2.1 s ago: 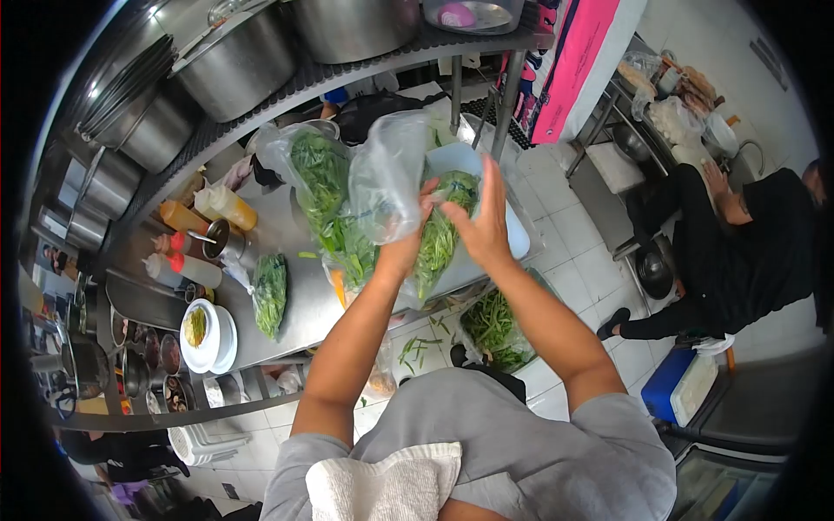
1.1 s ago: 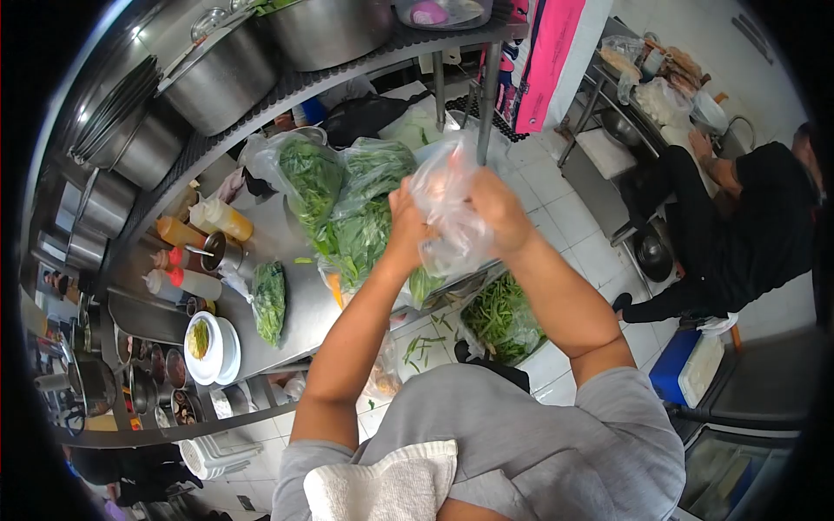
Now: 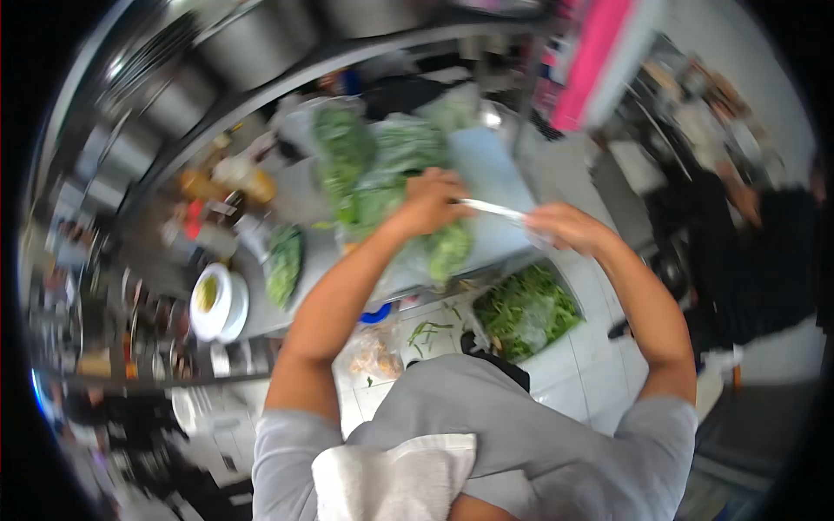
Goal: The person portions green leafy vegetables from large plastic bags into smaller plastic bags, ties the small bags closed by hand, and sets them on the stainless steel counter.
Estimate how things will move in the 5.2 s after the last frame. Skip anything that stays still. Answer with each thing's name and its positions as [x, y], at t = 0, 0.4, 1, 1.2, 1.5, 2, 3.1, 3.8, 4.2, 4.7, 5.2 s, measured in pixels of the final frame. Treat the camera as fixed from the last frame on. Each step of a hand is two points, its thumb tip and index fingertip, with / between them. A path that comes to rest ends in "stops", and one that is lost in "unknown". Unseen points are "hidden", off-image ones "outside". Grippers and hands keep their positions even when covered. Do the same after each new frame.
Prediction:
small clear plastic bag of greens: [447, 245] [481, 226] [523, 285] [498, 257] [464, 236] [460, 234] [464, 229] [468, 225] [477, 208] stops
left hand: [470, 212]/[466, 201] [484, 192]/[482, 185] [504, 243]/[506, 241] [481, 226]/[477, 225] [472, 214]/[475, 213] [478, 208]/[483, 198] [479, 201]/[483, 202] [482, 205]/[483, 193] [481, 208]/[489, 202] [490, 223]/[491, 213] [473, 223]/[477, 210]
right hand: [525, 219]/[531, 231] [528, 221]/[526, 229] [507, 215]/[510, 220] [497, 216]/[497, 222] [486, 220]/[490, 207] [484, 211]/[480, 205] [496, 205]/[493, 200] [499, 205]/[496, 201] [486, 222]/[492, 207] [502, 203]/[509, 210] [473, 205]/[492, 214]

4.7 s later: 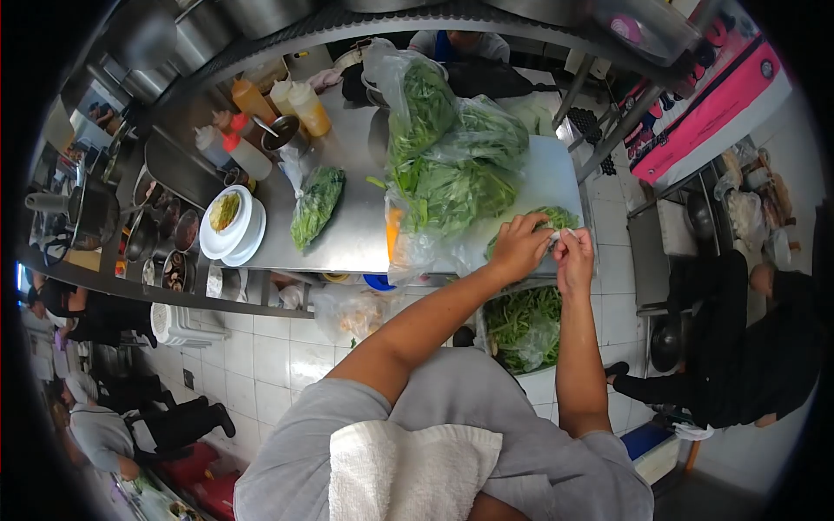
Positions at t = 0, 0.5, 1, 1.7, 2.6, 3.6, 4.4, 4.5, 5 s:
small clear plastic bag of greens: [547, 227] [559, 226] [319, 177] [355, 218] stops
clear plastic bag of leafy greens: [420, 104] [420, 104] [420, 104] [415, 104] [569, 230] [515, 240] [505, 233] [541, 230] [521, 217]
left hand: [547, 241]/[551, 231] [540, 239]/[548, 228] [286, 186]/[289, 171] [378, 106]/[367, 103] [549, 177]/[564, 174] [577, 275]/[575, 265] [542, 226]/[538, 215] [523, 207]/[521, 201] [589, 236]/[596, 222]
right hand: [566, 226]/[569, 235] [560, 227]/[574, 242] [405, 185]/[414, 175] [551, 298]/[556, 287] [583, 250]/[587, 233] [526, 254]/[499, 236] [534, 239]/[520, 219] [567, 231]/[565, 219] [582, 215]/[580, 215]

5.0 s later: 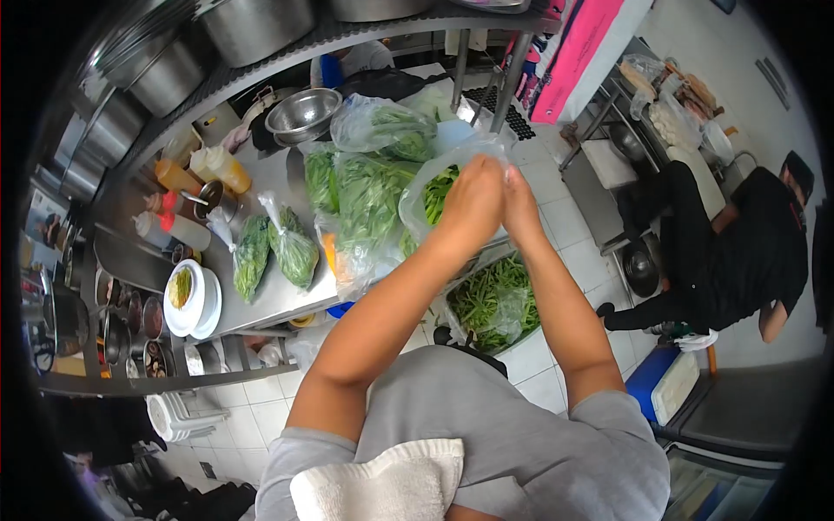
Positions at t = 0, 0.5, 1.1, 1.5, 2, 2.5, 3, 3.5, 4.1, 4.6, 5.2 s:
clear plastic bag of leafy greens: [440, 199] [435, 209] [449, 206] [444, 206] [428, 219] [462, 209] [443, 208] [445, 200] [450, 215] [452, 219] [445, 220]
left hand: [496, 186]/[498, 171] [466, 230]/[462, 207] [456, 229]/[468, 206] [427, 261]/[434, 243] [420, 257]/[373, 217] [440, 205]/[435, 200] [450, 214]/[443, 210] [439, 199]/[438, 192] [441, 209]/[430, 190] [446, 208]/[444, 202] [464, 225]/[447, 213]
right hand: [490, 173]/[491, 174] [465, 193]/[464, 201] [500, 208]/[493, 197] [474, 227]/[471, 159] [439, 187]/[435, 177] [466, 179]/[466, 169] [467, 184]/[468, 197] [446, 205]/[462, 182] [456, 197]/[459, 196] [462, 186]/[461, 199] [438, 181]/[445, 196]

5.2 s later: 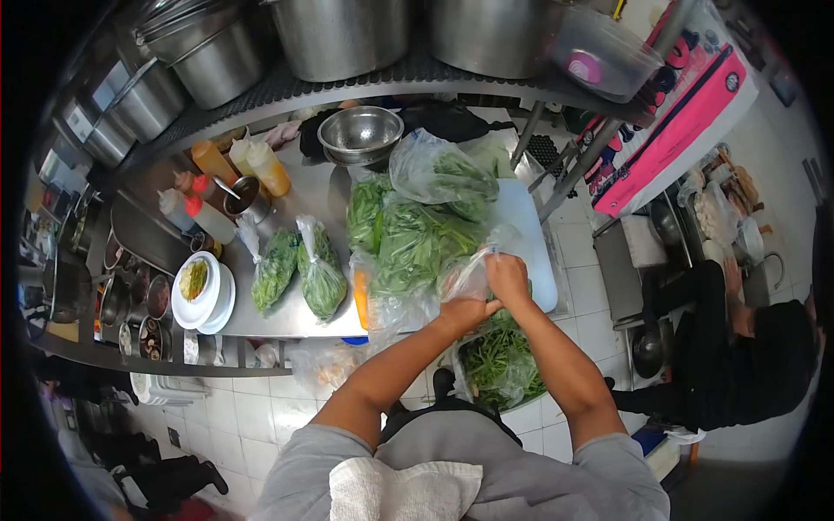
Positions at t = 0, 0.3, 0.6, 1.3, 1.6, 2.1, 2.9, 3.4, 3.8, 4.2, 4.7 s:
clear plastic bag of leafy greens: [485, 292] [494, 284] [538, 272] [513, 293] [485, 303] [486, 347] [472, 318] [485, 341] [471, 344] [450, 318] [423, 337]
left hand: [502, 300]/[487, 281] [490, 260]/[482, 256] [512, 242]/[504, 262] [508, 268]/[510, 245] [474, 251]/[488, 261] [511, 296]/[508, 304] [461, 260]/[475, 276] [507, 296]/[501, 255] [483, 306]/[490, 270] [471, 263]/[473, 263] [473, 304]/[473, 290]
right hand: [489, 252]/[491, 267] [505, 280]/[518, 255] [517, 298]/[548, 263] [523, 282]/[506, 268] [511, 279]/[495, 267] [509, 233]/[504, 251] [567, 274]/[558, 250] [510, 288]/[512, 263] [490, 289]/[497, 260] [486, 344]/[485, 308] [522, 289]/[528, 281]

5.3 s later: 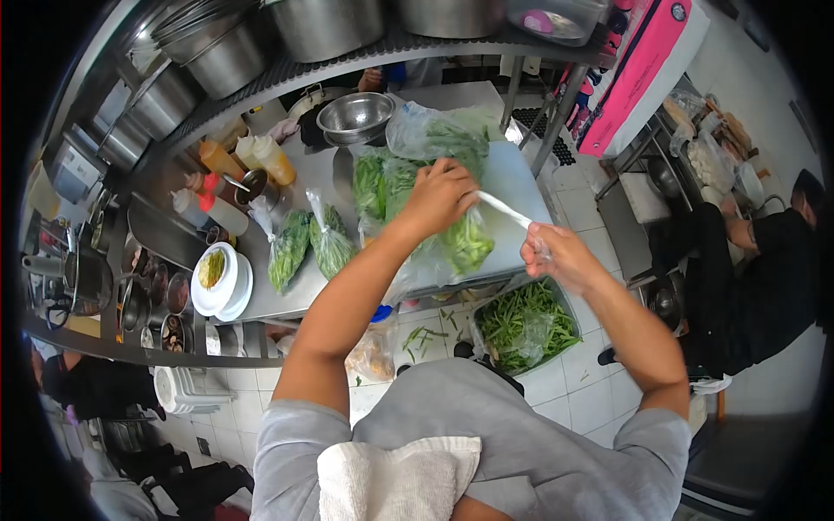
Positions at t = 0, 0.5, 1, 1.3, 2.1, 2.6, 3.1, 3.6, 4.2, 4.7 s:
clear plastic bag of leafy greens: [464, 237] [542, 329] [501, 263] [510, 230] [508, 218] [504, 221] [510, 219] [514, 220] [505, 220] [345, 208]
left hand: [476, 199]/[475, 190] [554, 271]/[554, 271] [482, 237]/[487, 231] [480, 232]/[486, 222] [489, 225]/[493, 215] [494, 224]/[501, 219] [496, 221]/[500, 216] [502, 233]/[509, 226] [494, 236]/[496, 228] [296, 220]/[307, 213]
right hand: [528, 227]/[524, 246] [540, 246]/[529, 246] [499, 234]/[505, 230] [487, 251]/[495, 240] [499, 228]/[498, 233] [499, 227]/[498, 223] [499, 235]/[503, 226] [522, 225]/[517, 229] [539, 197]/[535, 206] [530, 233]/[520, 233]

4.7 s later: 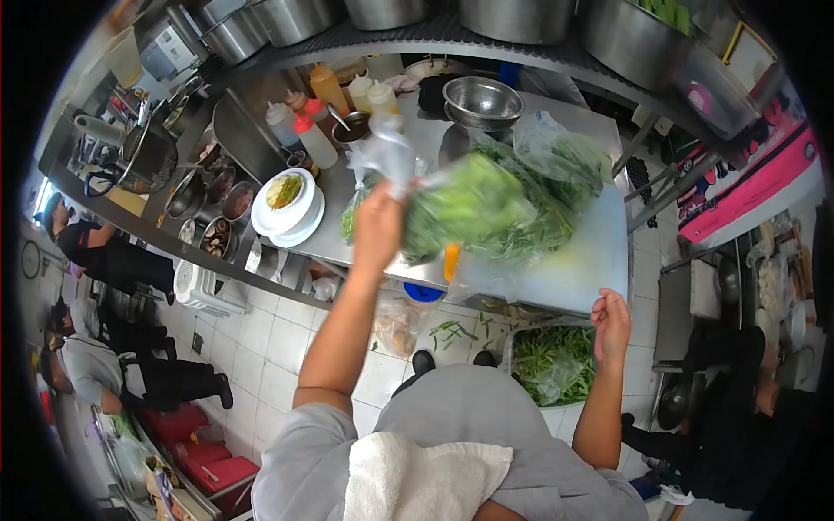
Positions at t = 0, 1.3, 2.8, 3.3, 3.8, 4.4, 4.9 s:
clear plastic bag of leafy greens: [469, 198] [375, 200] stops
large clear plastic bag of leafy greens: [515, 232] [538, 247] [528, 245] [523, 233] [511, 246] [505, 254] [506, 254]
left hand: [410, 187]/[422, 183] [565, 186]/[563, 185] [519, 238]/[520, 177] [512, 229]/[516, 227] [531, 258]/[523, 227] [535, 247]/[533, 242] [531, 235]/[530, 230]
right hand: [613, 291]/[604, 287] [616, 237]/[627, 227] [591, 278]/[595, 268] [595, 268]/[629, 230] [545, 240]/[547, 228] [543, 246]/[546, 241] [547, 236]/[551, 238]

